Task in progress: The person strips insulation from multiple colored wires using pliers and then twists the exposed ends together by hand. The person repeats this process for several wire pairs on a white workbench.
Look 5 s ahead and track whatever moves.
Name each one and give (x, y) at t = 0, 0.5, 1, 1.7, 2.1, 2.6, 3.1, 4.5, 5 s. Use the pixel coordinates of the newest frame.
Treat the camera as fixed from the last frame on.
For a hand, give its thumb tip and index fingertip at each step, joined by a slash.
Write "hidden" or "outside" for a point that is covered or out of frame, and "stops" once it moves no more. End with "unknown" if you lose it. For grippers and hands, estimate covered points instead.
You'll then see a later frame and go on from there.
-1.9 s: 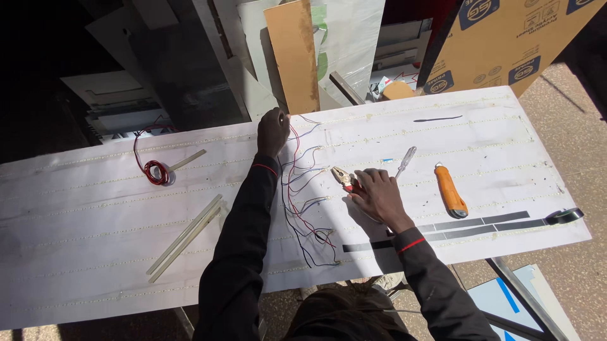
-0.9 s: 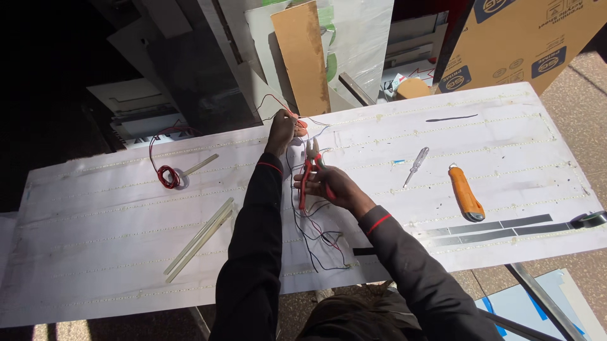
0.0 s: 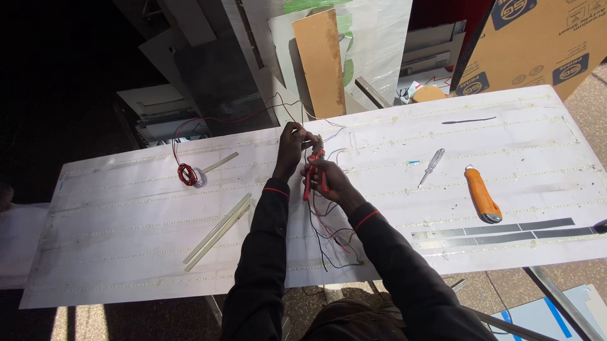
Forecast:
red-handled pliers: (316, 167) (315, 183) (308, 179) (306, 193) (325, 195) (383, 173) hidden (393, 176) (393, 176)
bundle of red, black and blue wires: (318, 207) (321, 213) (318, 217) (321, 220) (333, 213) (322, 196) (321, 192) (323, 197) (326, 194)
left hand: (307, 123)/(308, 124) (310, 127)/(315, 123) (292, 130)/(302, 133) (322, 149)/(320, 148) (321, 135)/(322, 137) (319, 139)/(320, 140) stops
right hand: (303, 160)/(302, 159) (298, 175)/(300, 165) (298, 171)/(295, 171) (295, 188)/(295, 178) (315, 200)/(313, 187) (375, 183)/(381, 171) (308, 116)/(304, 109) (319, 145)/(313, 145) (313, 148)/(309, 143)

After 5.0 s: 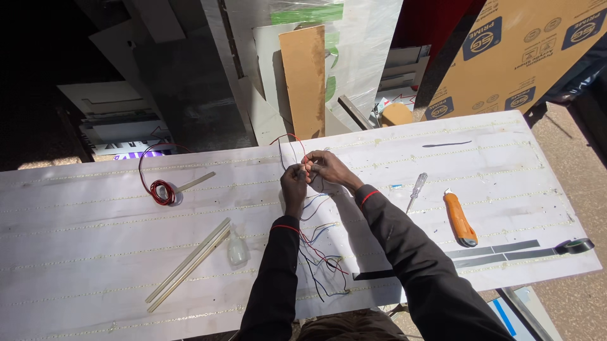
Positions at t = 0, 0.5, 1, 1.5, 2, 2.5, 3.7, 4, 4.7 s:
left hand: (306, 163)/(308, 160) (305, 164)/(309, 166) (307, 166)/(312, 172) (307, 169)/(311, 168) (310, 174)/(308, 166) (317, 175)/(314, 175) (315, 169)/(310, 167) (310, 170)/(310, 165) (314, 166)/(315, 163)

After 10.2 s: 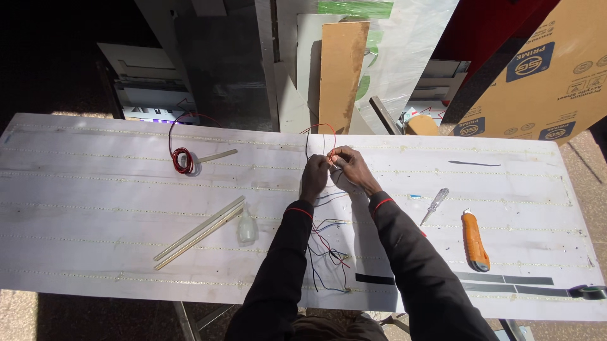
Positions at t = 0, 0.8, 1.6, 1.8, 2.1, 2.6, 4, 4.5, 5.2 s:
right hand: (324, 156)/(321, 153) (331, 162)/(328, 162) (336, 159)/(326, 156) (334, 162)/(332, 163) (336, 165)/(333, 164) (335, 165)/(334, 162) (337, 159)/(334, 157) stops

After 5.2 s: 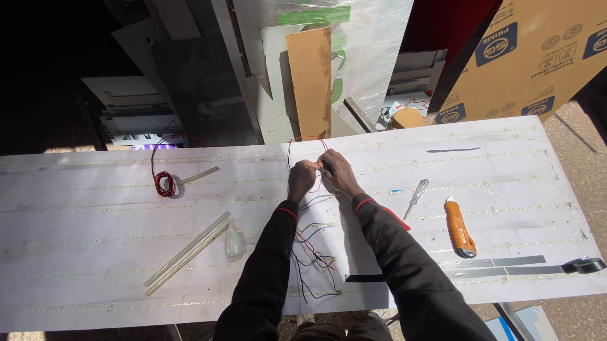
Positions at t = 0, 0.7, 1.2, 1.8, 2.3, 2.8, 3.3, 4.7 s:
red-handled pliers: (396, 217) (396, 217) (396, 217) hidden hidden hidden hidden (366, 209)
right hand: (312, 164)/(313, 164) (311, 163)/(311, 165) (312, 162)/(312, 161) (312, 160)/(312, 161) (310, 160)/(310, 162) (309, 164)/(311, 166) (310, 166)/(310, 166) (371, 214)/(370, 204)

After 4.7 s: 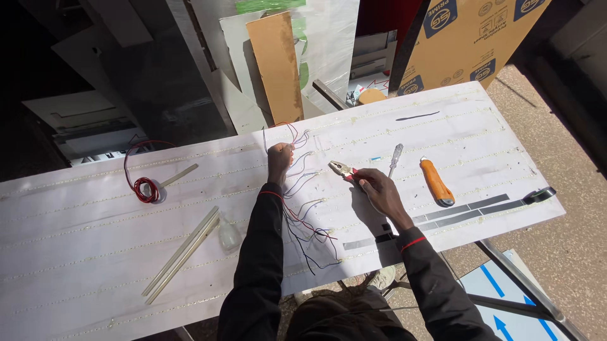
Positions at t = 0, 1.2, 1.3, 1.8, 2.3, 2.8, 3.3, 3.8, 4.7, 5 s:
red-handled pliers: (355, 176) (357, 182) (357, 182) (357, 182) (355, 178) (354, 179) (353, 180) (362, 174) (290, 154) (290, 152)
left hand: (295, 144)/(299, 146) (279, 161)/(280, 147) (282, 165)/(281, 138) (283, 166)/(290, 155) (270, 148)/(269, 147) (274, 114)/(256, 129) (282, 121)/(281, 126) (278, 108)/(276, 103) (294, 121)/(287, 114) (286, 114)/(289, 119)
right hand: (359, 182)/(357, 174) (285, 223)/(280, 201) (288, 225)/(280, 205) (299, 230)/(292, 221) (345, 188)/(346, 169) (348, 198)/(363, 176) (348, 196)/(362, 179) (361, 186)/(363, 179) (287, 172)/(283, 155) (287, 172)/(282, 150)

